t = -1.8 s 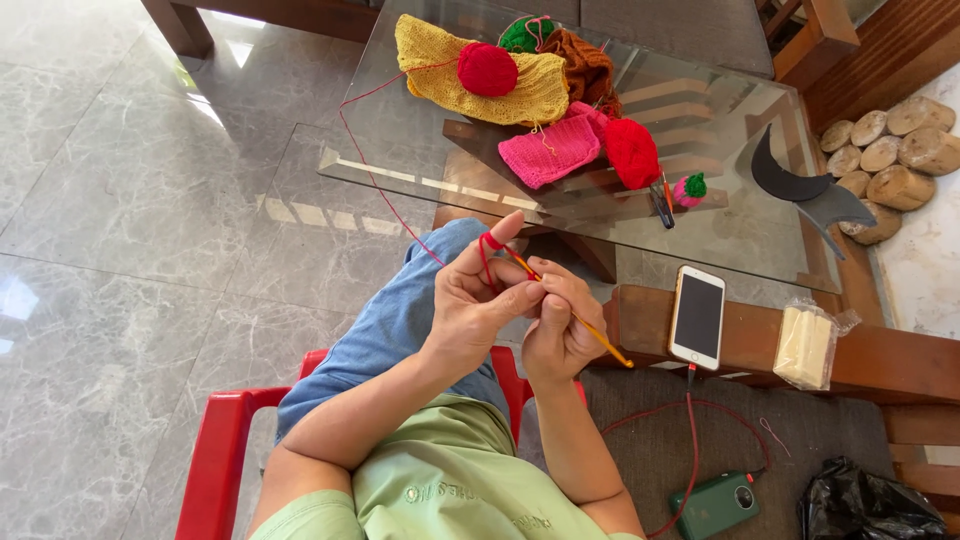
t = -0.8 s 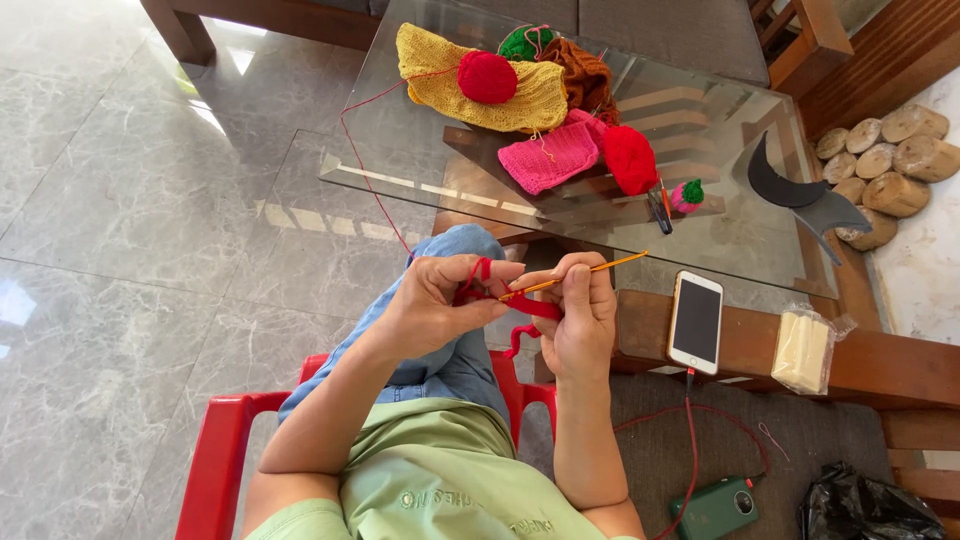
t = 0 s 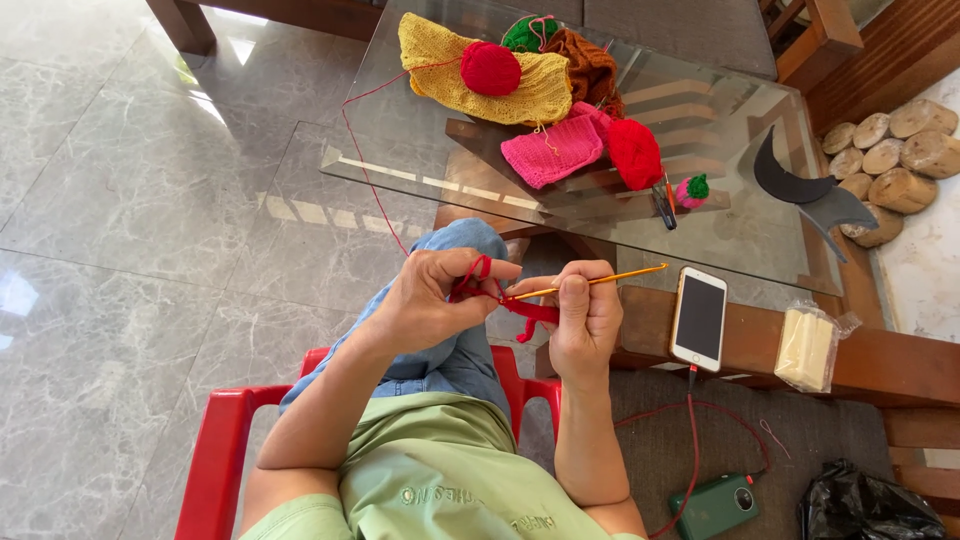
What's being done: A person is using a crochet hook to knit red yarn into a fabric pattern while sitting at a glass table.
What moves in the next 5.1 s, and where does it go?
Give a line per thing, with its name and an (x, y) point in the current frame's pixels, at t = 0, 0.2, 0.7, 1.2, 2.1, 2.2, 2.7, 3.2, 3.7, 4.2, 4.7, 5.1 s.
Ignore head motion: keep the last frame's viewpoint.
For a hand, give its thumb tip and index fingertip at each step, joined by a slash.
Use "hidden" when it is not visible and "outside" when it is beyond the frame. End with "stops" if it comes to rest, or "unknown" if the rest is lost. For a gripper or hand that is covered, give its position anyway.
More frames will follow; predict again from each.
orange crochet hook: (586, 282) (585, 288) (557, 311) (570, 332) (579, 304) (589, 297) (597, 294) (582, 321) (574, 310) (567, 310) (560, 295) (587, 294)
red crochet piece: (533, 312) (530, 311) (520, 289) (534, 315) (539, 304) (549, 306) (565, 319) (545, 313) (525, 314) (531, 315) (527, 310) (526, 309)
left hand: (492, 306)/(513, 273) (494, 303)/(513, 270) (530, 302)/(523, 299) (510, 307)/(477, 283) (530, 303)/(489, 285) (525, 309)/(492, 287) (437, 263)/(450, 278) (538, 304)/(493, 199) (524, 309)/(471, 192) (535, 312)/(485, 213) (537, 310)/(486, 207) (521, 301)/(481, 212)
right hand: (576, 275)/(561, 281) (570, 283)/(555, 287) (537, 294)/(530, 284) (569, 339)/(551, 317) (586, 305)/(568, 299) (605, 293)/(580, 291) (616, 286)/(590, 291) (572, 314)/(563, 302) (578, 315)/(551, 298) (553, 305)/(539, 292) (570, 299)/(543, 283) (600, 292)/(571, 287)

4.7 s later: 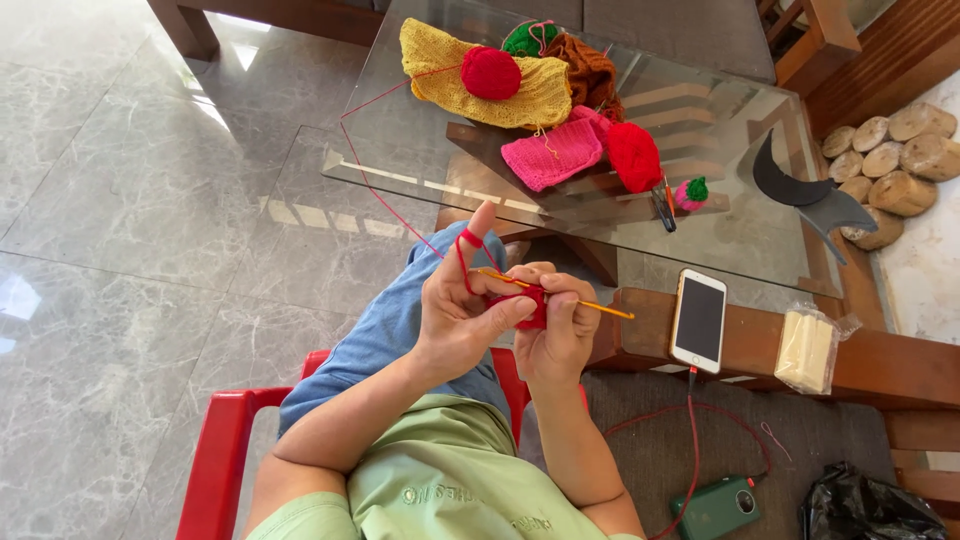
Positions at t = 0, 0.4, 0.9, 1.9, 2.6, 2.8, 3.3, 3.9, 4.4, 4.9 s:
orange crochet hook: (561, 295) (588, 294) (605, 322) (576, 301) (564, 303) (576, 309) (601, 325) (599, 335) stops
red crochet piece: (528, 310) (527, 309) (514, 317) (531, 316) (518, 311) (520, 308) (510, 317) (523, 304) (508, 327) (490, 344)
left hand: (539, 310)/(487, 209) (522, 302)/(483, 213) (521, 303)/(507, 240) (535, 303)/(515, 224) (515, 292)/(491, 216) (511, 286)/(490, 216) (514, 300)/(508, 238) (516, 300)/(510, 245) (509, 304)/(518, 249) (498, 315)/(523, 260)
right hand: (570, 299)/(544, 284) (600, 293)/(572, 287) (606, 320)/(579, 309) (572, 300)/(550, 293) (558, 303)/(541, 282) (571, 308)/(554, 287) (595, 325)/(576, 308) (588, 331)/(567, 311) (589, 335)/(569, 321) (590, 334)/(564, 320)

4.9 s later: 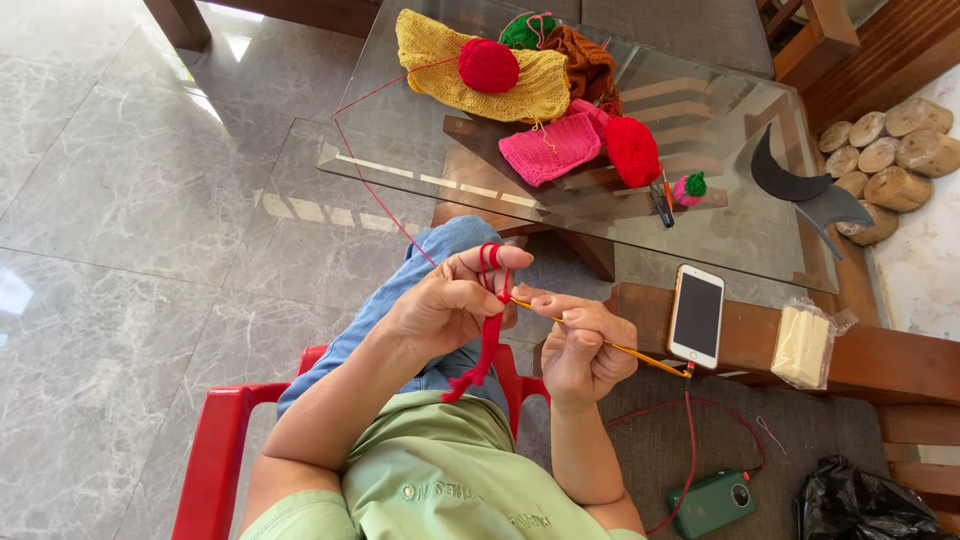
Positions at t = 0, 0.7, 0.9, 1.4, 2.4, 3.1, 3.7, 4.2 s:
orange crochet hook: (597, 336) (592, 327) (592, 336) (606, 344) (604, 285) (596, 290) (594, 305) (585, 273)
red crochet piece: (489, 342) (526, 315) (527, 319) (492, 332) (568, 306) (563, 304) (555, 305) (540, 301)
left hand: (497, 312)/(522, 257) (525, 305)/(512, 241) (523, 303)/(512, 242) (500, 304)/(508, 264) (506, 304)/(498, 293) (548, 328)/(481, 183) (545, 305)/(507, 188) (514, 302)/(492, 196)
right hand: (591, 333)/(564, 318) (586, 329)/(567, 308) (584, 337)/(568, 315) (605, 346)/(579, 332) (613, 274)/(589, 281) (601, 278)/(578, 283) (614, 311)/(591, 298) (602, 270)/(580, 271)

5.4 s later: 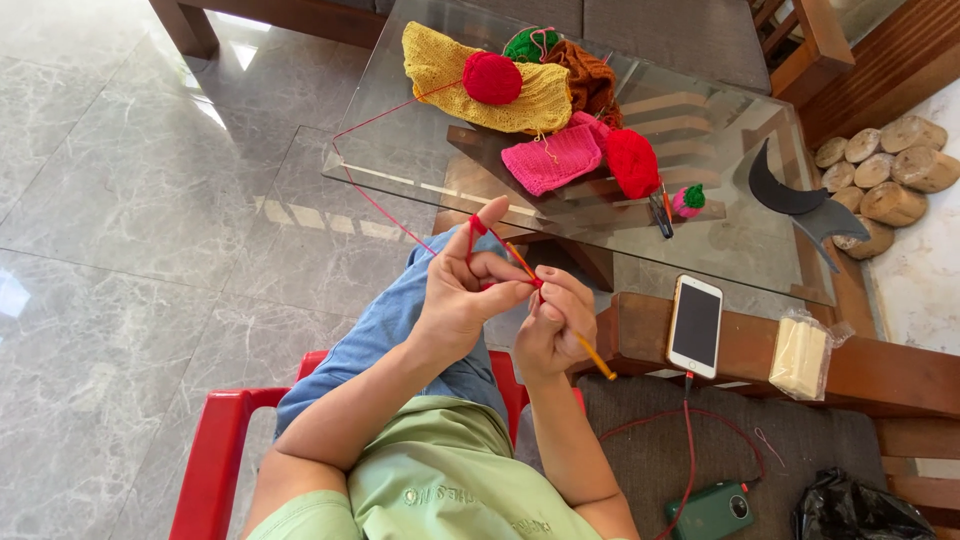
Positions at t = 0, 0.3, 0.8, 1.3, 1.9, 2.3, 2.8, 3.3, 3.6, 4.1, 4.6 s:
orange crochet hook: (559, 309) (598, 321) (602, 301) (567, 297) (557, 296) (591, 321) (594, 339) (584, 295) (588, 283) (585, 323) (578, 317)
red crochet piece: (538, 293) (548, 309) (546, 308) (536, 304) (530, 295) (526, 309) (515, 319) (524, 322) (554, 309) (564, 353) (546, 318)
left hand: (533, 288)/(501, 200) (523, 298)/(507, 212) (525, 296)/(514, 220) (539, 296)/(523, 217) (529, 297)/(506, 215) (525, 297)/(510, 221) (521, 303)/(524, 251) (520, 306)/(523, 256) (513, 302)/(512, 282) (527, 352)/(534, 203) (543, 313)/(485, 190)
right hand: (558, 305)/(550, 294) (598, 310)/(582, 307) (616, 299)/(594, 298) (560, 288)/(548, 275) (549, 293)/(539, 276) (577, 309)/(561, 298) (579, 325)/(569, 320) (591, 294)/(568, 293) (605, 277)/(581, 281) (608, 309)/(581, 318) (567, 309)/(561, 300)

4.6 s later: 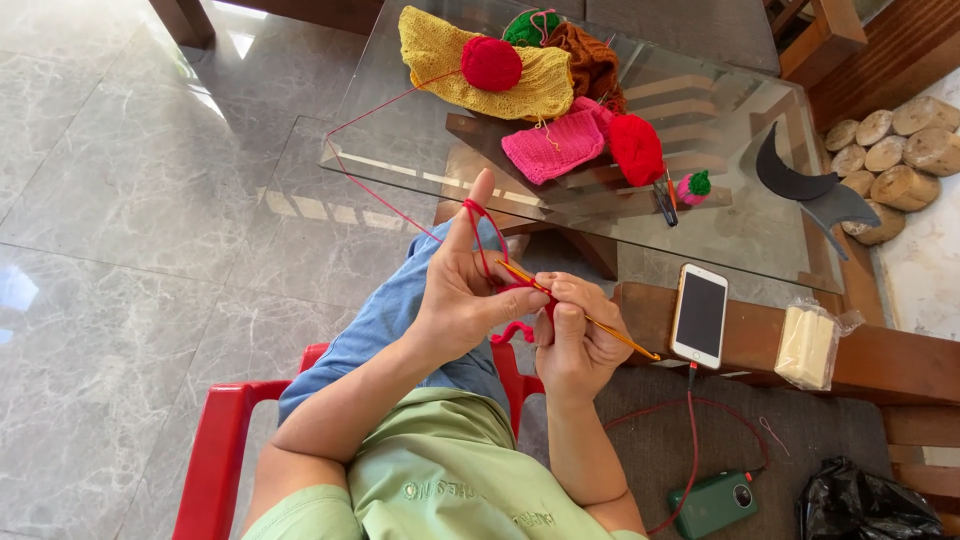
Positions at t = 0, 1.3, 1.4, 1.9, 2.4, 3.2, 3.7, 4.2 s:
orange crochet hook: (579, 309) (612, 313) (612, 316) (603, 300) (583, 293) (764, 360) (764, 357) (766, 350)
red crochet piece: (546, 310) (520, 319) (517, 319) (500, 333) (541, 298) (681, 377) (689, 376) (692, 371)
round red yarn ball: (490, 63) (490, 63) (490, 63) (490, 63) (490, 63) (490, 63) (490, 63) (495, 85)
left hand: (543, 306)/(482, 180) (523, 307)/(472, 177) (520, 309)/(476, 177) (509, 311)/(501, 195) (548, 307)/(501, 206) (211, 146)/(232, 130) unknown
right hand: (568, 302)/(562, 292) (615, 311)/(590, 302) (612, 314)/(591, 306) (621, 298)/(593, 294) (595, 287)/(580, 287) (789, 356)/(752, 362) (789, 352)/(752, 355) (783, 348)/(750, 346)

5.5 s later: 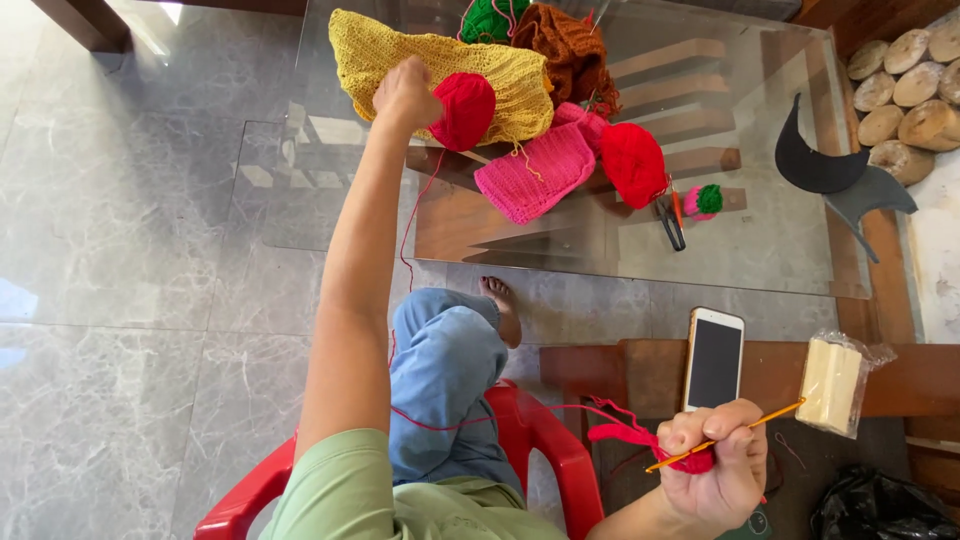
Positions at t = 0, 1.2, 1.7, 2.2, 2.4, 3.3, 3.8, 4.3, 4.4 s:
orange crochet hook: (726, 435) (706, 417) (704, 426) (699, 429) (711, 433) (712, 450) (713, 457) (698, 450) (705, 449)
red crochet piece: (672, 451) (653, 430) (651, 437) (647, 441) (658, 448) (654, 463) (653, 471) (643, 462) (651, 460)
round red yarn ball: (461, 110) (434, 71) (435, 76) (410, 129) (391, 169) (447, 112) (447, 112) (448, 101) (467, 79)
left hand: (446, 116)/(424, 67) (448, 123)/(454, 111) (473, 118)/(474, 120) (446, 34)/(440, 53) (409, 119)/(409, 126) unknown
right hand: (743, 434)/(714, 433) (719, 414)/(692, 411) (716, 425)/(690, 422) (712, 427)/(687, 426) (720, 432)/(695, 429) (725, 447)/(698, 443) (724, 455)/(697, 452) (711, 450)/(685, 444) (716, 451)/(690, 444)

